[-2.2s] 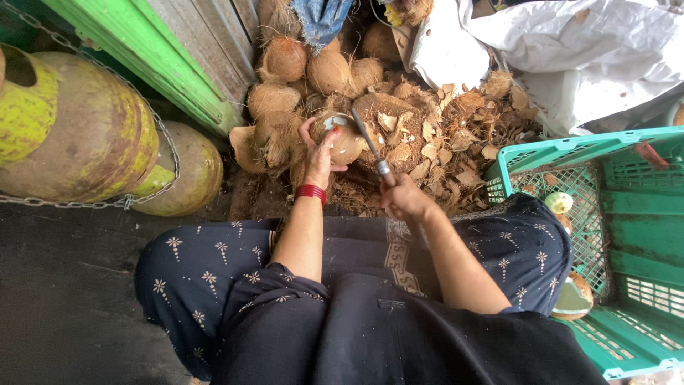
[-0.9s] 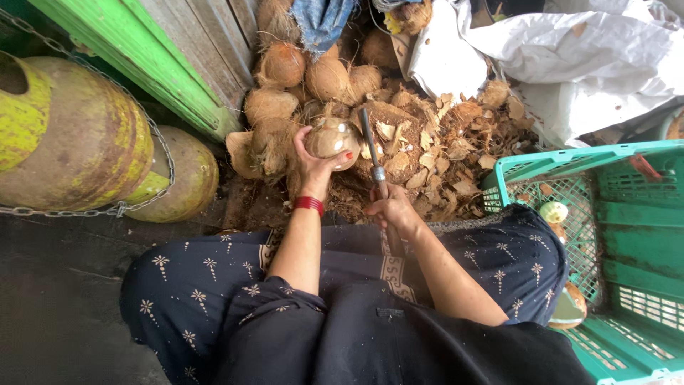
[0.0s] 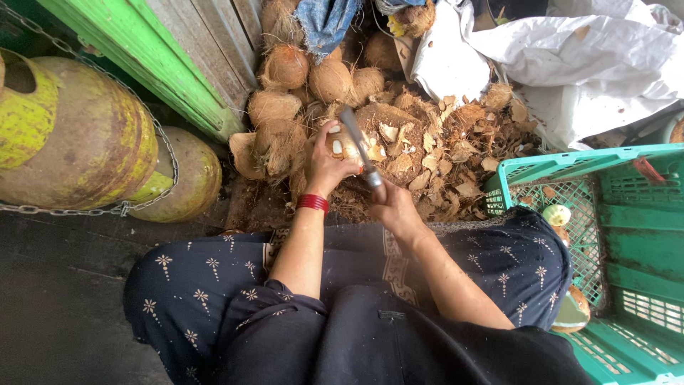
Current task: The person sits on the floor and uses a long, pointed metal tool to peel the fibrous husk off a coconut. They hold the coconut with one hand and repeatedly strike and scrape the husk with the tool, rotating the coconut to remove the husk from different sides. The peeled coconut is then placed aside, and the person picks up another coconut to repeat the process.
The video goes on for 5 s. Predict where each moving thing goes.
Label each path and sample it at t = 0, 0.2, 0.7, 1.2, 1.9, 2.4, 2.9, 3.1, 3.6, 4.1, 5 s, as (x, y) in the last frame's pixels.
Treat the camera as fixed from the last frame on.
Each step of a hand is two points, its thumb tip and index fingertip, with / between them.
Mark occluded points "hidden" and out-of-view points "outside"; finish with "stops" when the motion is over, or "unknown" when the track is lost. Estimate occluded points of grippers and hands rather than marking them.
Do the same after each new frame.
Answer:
machete with wooden handle: (371, 175) (373, 177) (384, 170) (383, 176) (382, 174) (386, 172) (392, 170) (380, 177) (374, 180) (374, 180) (382, 173)
small peeled coconut with white patches: (342, 145) (344, 149) (346, 148) (333, 154) (331, 158) (345, 149) (341, 148) stops
left hand: (357, 172)/(333, 126) (360, 172)/(338, 127) (362, 174)/(341, 126) (350, 169)/(323, 128) (347, 165)/(312, 133) (357, 143)/(315, 132) (359, 162)/(330, 128) (361, 160)/(329, 126) (351, 164)/(319, 130) (350, 168)/(321, 134) (354, 164)/(330, 126)
right hand: (372, 211)/(367, 187) (380, 205)/(378, 194) (379, 206)/(380, 190) (379, 210)/(385, 204) (368, 209)/(377, 205) (374, 203)/(382, 196) (376, 198)/(382, 194) (364, 208)/(372, 203) (365, 209)/(367, 205) (370, 210)/(368, 202) (367, 199)/(374, 197)

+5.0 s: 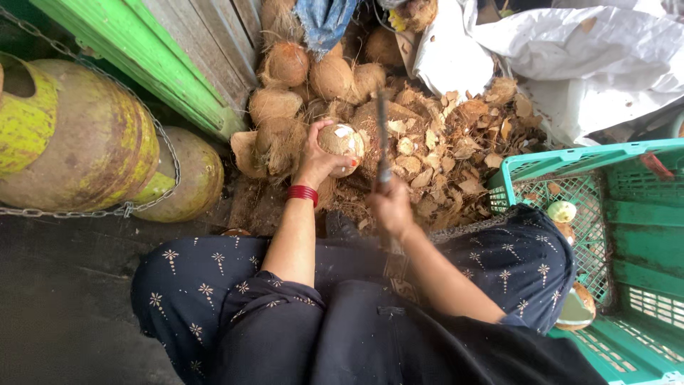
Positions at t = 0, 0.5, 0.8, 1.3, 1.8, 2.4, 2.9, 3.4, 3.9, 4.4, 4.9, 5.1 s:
machete with wooden handle: (384, 171) (385, 169) (377, 173) (396, 160) (392, 165) (383, 169) (390, 168) (388, 164) (386, 163) (378, 175) (392, 170) (399, 165)
small peeled coconut with white patches: (339, 148) (340, 150) (344, 148) (355, 149) (342, 144) (337, 149) (336, 149) (336, 149) (330, 154) (330, 147) (280, 110) (223, 148)
left hand: (355, 162)/(331, 123) (355, 171)/(341, 126) (357, 173)/(349, 124) (373, 172)/(362, 124) (358, 164)/(341, 120) (352, 149)/(317, 135) (356, 147)/(316, 131) (349, 156)/(326, 126) (344, 167)/(323, 131) (349, 158)/(315, 118) (295, 137)/(279, 79) (244, 175)/(218, 115)
right hand: (369, 197)/(376, 195) (379, 207)/(382, 199) (373, 203)/(372, 201) (382, 200)/(389, 191) (382, 201)/(386, 194) (371, 204)/(376, 199) (373, 192)/(379, 192) (376, 201)/(383, 196) (373, 196)/(381, 193) (369, 209)/(376, 206) (387, 202)/(391, 198) (396, 196)/(397, 193)

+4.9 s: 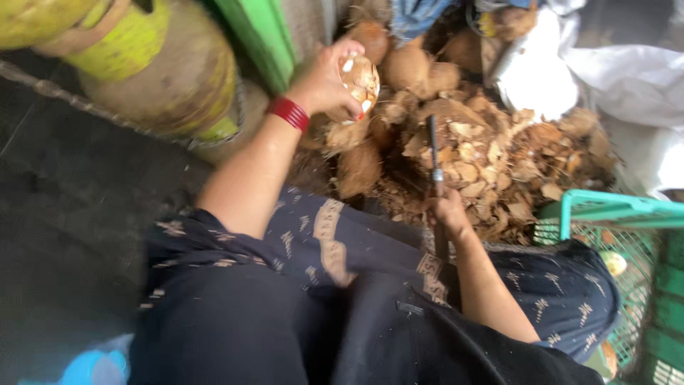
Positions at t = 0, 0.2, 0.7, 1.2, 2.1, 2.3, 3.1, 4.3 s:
machete with wooden handle: (437, 174) (446, 171) (462, 172) (451, 178) (423, 188) (421, 182) (461, 168) (471, 155)
small peeled coconut with white patches: (354, 84) (292, 107) (235, 213) (239, 235) hidden hidden hidden hidden
large brown fibrous coconut: (344, 128) (344, 128) (344, 128) (344, 128) (344, 128) (340, 122) (418, 108) (413, 118)
left hand: (357, 116)/(358, 55) (302, 139)/(294, 76) (254, 214)/(219, 198) (273, 201)/(259, 174) (371, 116)/(339, 71) (354, 139)/(317, 106) (400, 145)/(397, 79) (414, 152)/(404, 81)
right hand: (423, 205)/(428, 201) (434, 201)/(437, 198) (450, 206)/(458, 199) (436, 211)/(442, 203) (415, 213)/(416, 211) (411, 209)/(410, 208) (440, 189)/(441, 190) (445, 184)/(448, 187)

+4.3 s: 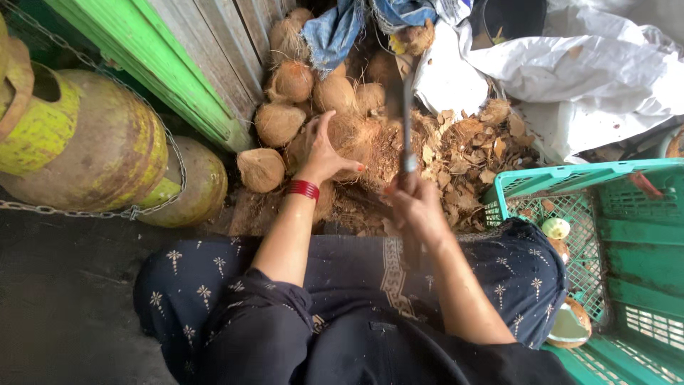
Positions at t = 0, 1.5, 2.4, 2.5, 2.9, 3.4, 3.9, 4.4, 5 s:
machete with wooden handle: (409, 161) (391, 186) (392, 184) (398, 179) (409, 175) (448, 175) (469, 135) (392, 188) (389, 187)
large brown fibrous coconut: (344, 141) (350, 140) (359, 140) (359, 140) (372, 143) (366, 143) (364, 146) (354, 155) (352, 149)
left hand: (362, 169)/(336, 108) (350, 175)/(349, 107) (369, 137)/(319, 120) (368, 136)/(323, 118) (384, 165)/(356, 111) (364, 172)/(359, 116) (369, 174)/(354, 120) (364, 155)/(328, 121) (358, 173)/(343, 118)
right hand: (394, 193)/(397, 195) (380, 209)/(378, 204) (381, 215)/(385, 210) (387, 211)/(391, 208) (391, 199)/(394, 201) (404, 176)/(404, 180) (430, 169)/(437, 175) (383, 214)/(386, 207) (378, 214)/(377, 211)

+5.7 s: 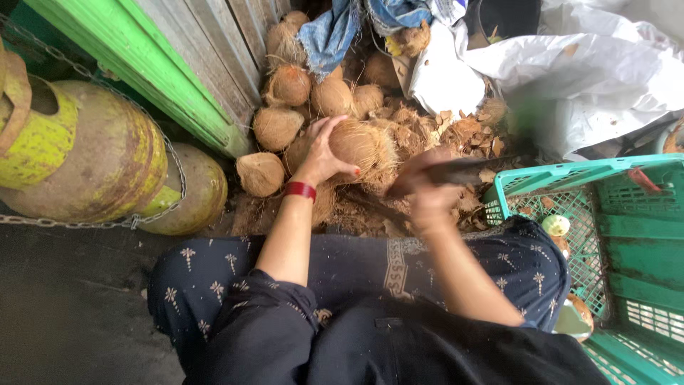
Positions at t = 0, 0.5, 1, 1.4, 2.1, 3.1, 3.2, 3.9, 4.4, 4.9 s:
machete with wooden handle: (502, 160) (391, 176) (384, 193) (373, 189) (382, 185) (395, 180) (388, 188) (386, 174) (383, 187) (392, 192)
large brown fibrous coconut: (357, 150) (347, 153) (340, 156) (328, 164) (344, 155) (344, 154) (341, 155) (331, 157) stops
left hand: (359, 174)/(347, 116) (360, 154)/(331, 120) (347, 164)/(327, 123) (325, 155)/(304, 137) (360, 175)/(335, 124) (357, 172)/(329, 125) (352, 175)/(326, 128) (343, 173)/(317, 128) (334, 162)/(304, 130) (330, 155)/(305, 129)
right hand: (402, 170)/(403, 164) (377, 208)/(380, 203) (372, 214)/(372, 212) (372, 219)/(371, 217) (373, 222)/(380, 216) (382, 212)/(383, 203) (376, 215)/(378, 212) (381, 212)/(389, 201) (380, 221)/(383, 217) (387, 222)/(391, 207)

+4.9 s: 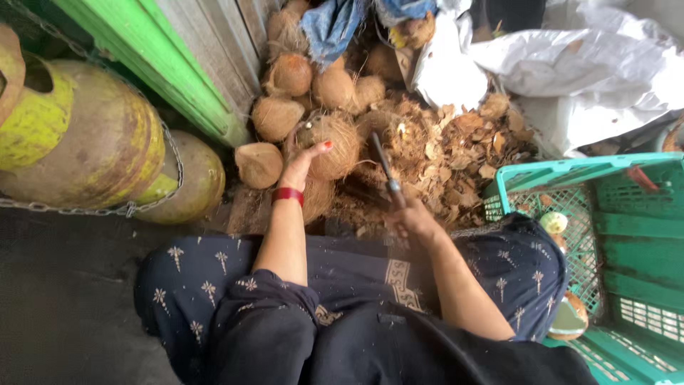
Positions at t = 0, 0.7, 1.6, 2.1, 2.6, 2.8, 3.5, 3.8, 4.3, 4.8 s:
machete with wooden handle: (392, 184) (389, 180) (389, 170) (384, 169) (387, 172) (385, 176) (406, 156) (381, 172) (384, 178) (417, 163)
large brown fibrous coconut: (329, 145) (347, 144) (351, 143) (349, 142) (353, 141) (349, 142) (344, 144) (344, 142) (342, 143) (353, 145)
left hand: (330, 146)/(305, 119) (362, 169)/(338, 108) (362, 168)/(351, 110) (361, 166)/(353, 109) (361, 166)/(353, 110) (365, 168)/(354, 110) (358, 163)/(342, 110) (355, 166)/(340, 113) (348, 157)/(325, 111) (370, 163)/(352, 111)
right hand: (386, 214)/(391, 200) (378, 211)/(384, 202) (376, 208)/(379, 200) (380, 202)/(377, 190) (379, 204)/(378, 202) (374, 211)/(378, 204) (388, 194)/(393, 191) (374, 209)/(375, 197) (372, 214)/(375, 209) (389, 189)/(391, 195)

